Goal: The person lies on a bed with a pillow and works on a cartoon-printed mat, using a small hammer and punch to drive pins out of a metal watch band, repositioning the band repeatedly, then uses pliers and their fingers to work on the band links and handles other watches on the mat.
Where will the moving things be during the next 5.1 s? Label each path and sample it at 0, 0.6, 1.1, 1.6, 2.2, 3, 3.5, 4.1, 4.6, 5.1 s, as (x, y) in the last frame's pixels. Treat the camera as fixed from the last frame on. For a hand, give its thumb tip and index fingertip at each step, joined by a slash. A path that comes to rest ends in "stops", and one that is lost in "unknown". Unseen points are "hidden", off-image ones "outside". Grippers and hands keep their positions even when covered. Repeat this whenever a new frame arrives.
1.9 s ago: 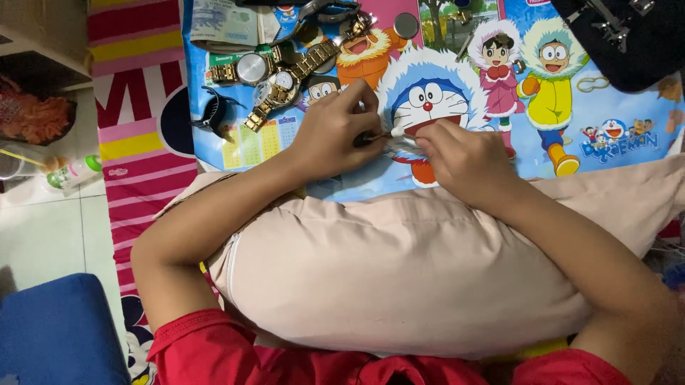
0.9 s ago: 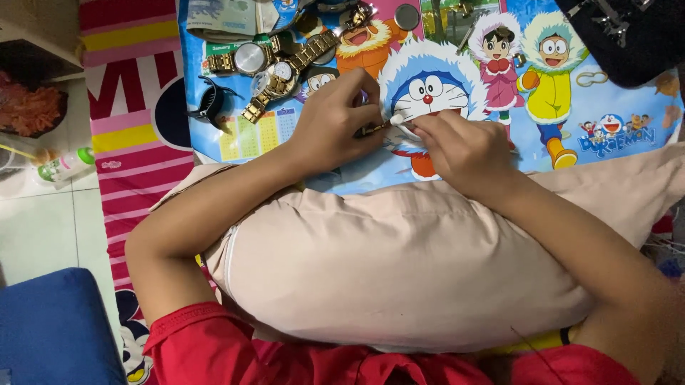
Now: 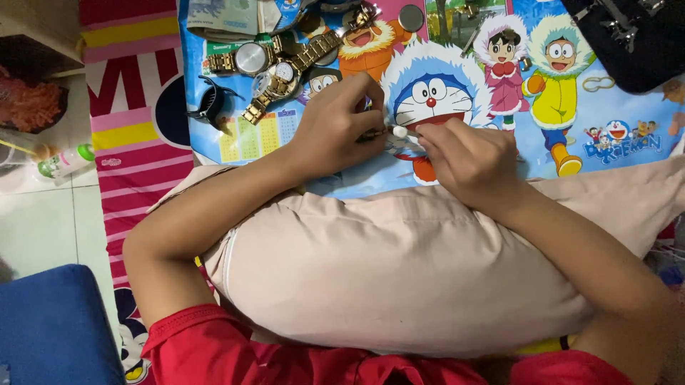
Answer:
small hammer with white tip: (439, 142) (443, 134) (449, 132) (454, 165) (462, 160) (452, 158) stops
gold metal-band watch: (371, 134) (375, 133) (382, 126) (406, 143) (405, 139) (386, 142) (376, 153) (390, 144) (394, 153) (391, 151)
left hand: (385, 124)/(371, 129) (389, 121)/(370, 130) (391, 128)/(389, 120) (411, 143)/(411, 138) (411, 143)/(414, 137) (395, 124)/(406, 119) (391, 130)/(404, 120) (396, 138)/(395, 121) (403, 139)/(407, 129) (395, 139)/(409, 122)
right hand: (425, 134)/(422, 127) (429, 132)/(430, 129) (439, 127)/(443, 103) (418, 151)/(424, 146) (421, 140)/(425, 140) (423, 138)/(424, 136) (427, 133)/(408, 123) (413, 136)/(418, 127) (419, 136)/(420, 133) (416, 133)/(413, 116)

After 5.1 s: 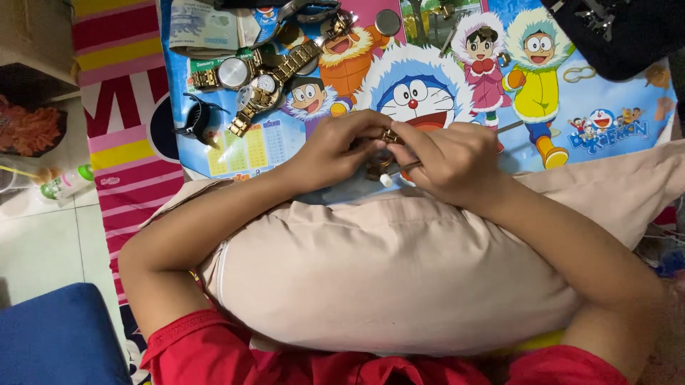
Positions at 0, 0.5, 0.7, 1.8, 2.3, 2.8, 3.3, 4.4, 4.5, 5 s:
small hammer with white tip: (435, 157) (435, 162) (435, 161) (447, 145) (446, 142) (443, 137) (439, 140) (435, 149) stops
gold metal-band watch: (379, 155) (385, 151) (388, 145) (375, 153) (368, 151) (377, 136) (374, 141) (368, 144) stops
left hand: (383, 144)/(395, 126) (393, 149)/(398, 130) (394, 153)/(401, 131) (378, 147)/(399, 140) (377, 139)/(381, 145) (366, 133)/(374, 130) (373, 142)/(373, 138) stops
right hand: (401, 137)/(397, 120) (402, 145)/(403, 130) (406, 146)/(402, 138) (412, 131)/(420, 115) (413, 130)/(418, 109) (418, 139)/(420, 123) (413, 136)/(407, 131) (418, 139)/(402, 136) (421, 134)/(402, 128) (424, 135)/(401, 130)

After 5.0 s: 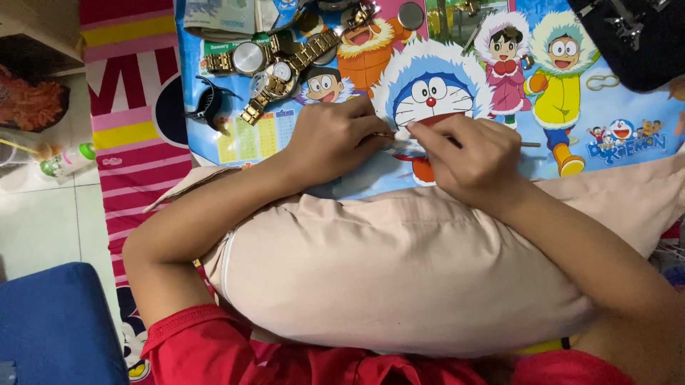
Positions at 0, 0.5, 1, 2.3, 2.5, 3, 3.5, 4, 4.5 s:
small hammer with white tip: (449, 141) (452, 139) (453, 135) (446, 133) (446, 133) (458, 156) (452, 161) stops
gold metal-band watch: (378, 135) (378, 131) (379, 130) (378, 127) (378, 127) (390, 136) (394, 134) stops
left hand: (383, 135)/(383, 130) (383, 138)/(381, 128) (384, 138)/(380, 129) (384, 134)/(379, 126) (384, 134)/(379, 126) (388, 135)/(383, 135) (392, 140)/(391, 138) stops
right hand: (438, 130)/(414, 124) (431, 131)/(416, 121) (439, 130)/(422, 118) (436, 125)/(419, 116) (432, 127)/(418, 119) (421, 137)/(412, 136) (422, 138)/(405, 134) (411, 142)/(412, 135) (418, 137)/(418, 136)

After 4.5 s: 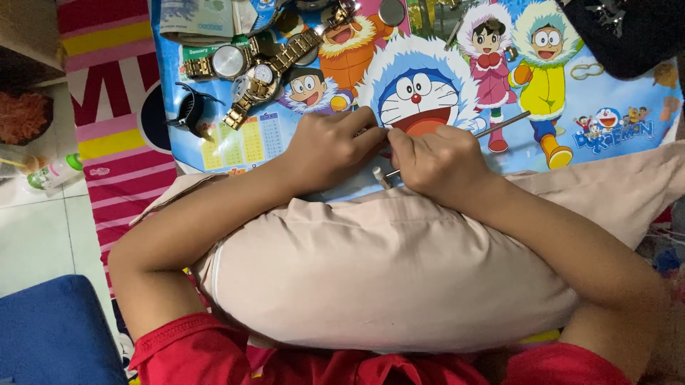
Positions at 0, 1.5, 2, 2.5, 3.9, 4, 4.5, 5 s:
small hammer with white tip: (437, 154) (444, 144) (447, 142) (444, 145) (439, 161) (438, 161) (434, 175) (436, 178)
gold metal-band watch: (382, 130) (375, 132) (372, 132) (380, 136) (381, 158) stops
left hand: (381, 137)/(376, 136) (388, 136)/(387, 128) (381, 144)/(391, 104) (387, 137)/(379, 123) (383, 146)/(359, 145) (380, 145)/(357, 148) (371, 151)/(355, 163) (367, 149)/(352, 161)
right hand: (404, 134)/(404, 132) (402, 130)/(402, 124) (405, 130)/(406, 131) (402, 129)/(404, 135) (393, 147)/(394, 149) (395, 147)/(398, 150) (393, 165)/(391, 159) (395, 163)/(396, 159)

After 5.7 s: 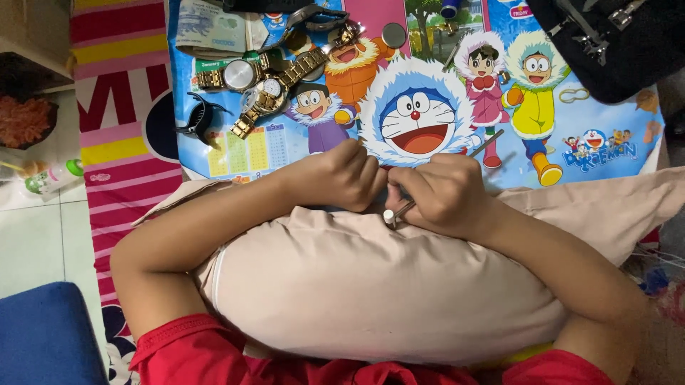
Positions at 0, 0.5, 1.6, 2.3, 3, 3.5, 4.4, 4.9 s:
small hammer with white tip: (431, 187) (432, 187) (437, 173) (425, 179) (434, 189) (447, 145) (508, 89) (505, 90)
gold metal-band watch: (383, 171) (385, 170) (377, 159) (378, 163) (375, 158) (373, 154) (362, 170) (365, 168)
left hand: (367, 160)/(357, 173) (374, 160)/(359, 171) (374, 148)/(353, 147) (375, 154)/(364, 148) (381, 169)/(358, 167) (373, 153)/(354, 150) (375, 165)/(360, 150) (385, 170)/(361, 149)
right hand: (399, 173)/(396, 175) (400, 172)/(397, 175) (395, 163)/(398, 152) (385, 164)/(387, 165) (397, 173)/(394, 174) (412, 129)/(414, 132) (480, 82)/(480, 69) (480, 82)/(479, 65)

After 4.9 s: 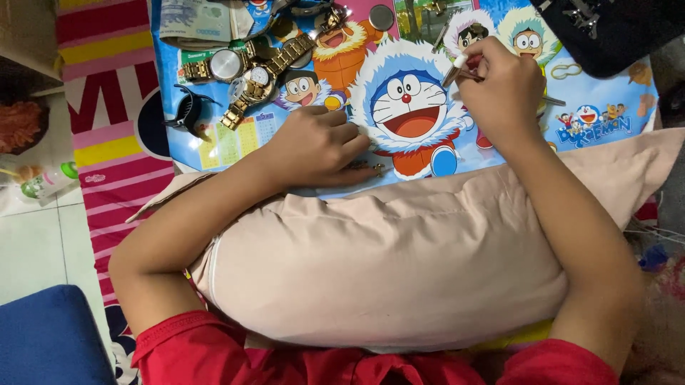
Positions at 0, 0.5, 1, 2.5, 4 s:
small hammer with white tip: (496, 81) (440, 136) (422, 167) (435, 154) (433, 160)
gold metal-band watch: (356, 165) (353, 155) (345, 167) (367, 154) (375, 156)
small gold band link: (379, 168) (379, 168) (363, 183) (379, 157) (382, 154)
left hand: (377, 165)/(352, 145) (377, 152)/(347, 133) (367, 165)/(346, 145) (364, 143)/(352, 137) (374, 158)/(370, 154)
right hand: (470, 73)/(468, 57) (398, 143)/(402, 138) (380, 182)/(380, 180) (387, 152)/(397, 153) (386, 154)/(387, 150)

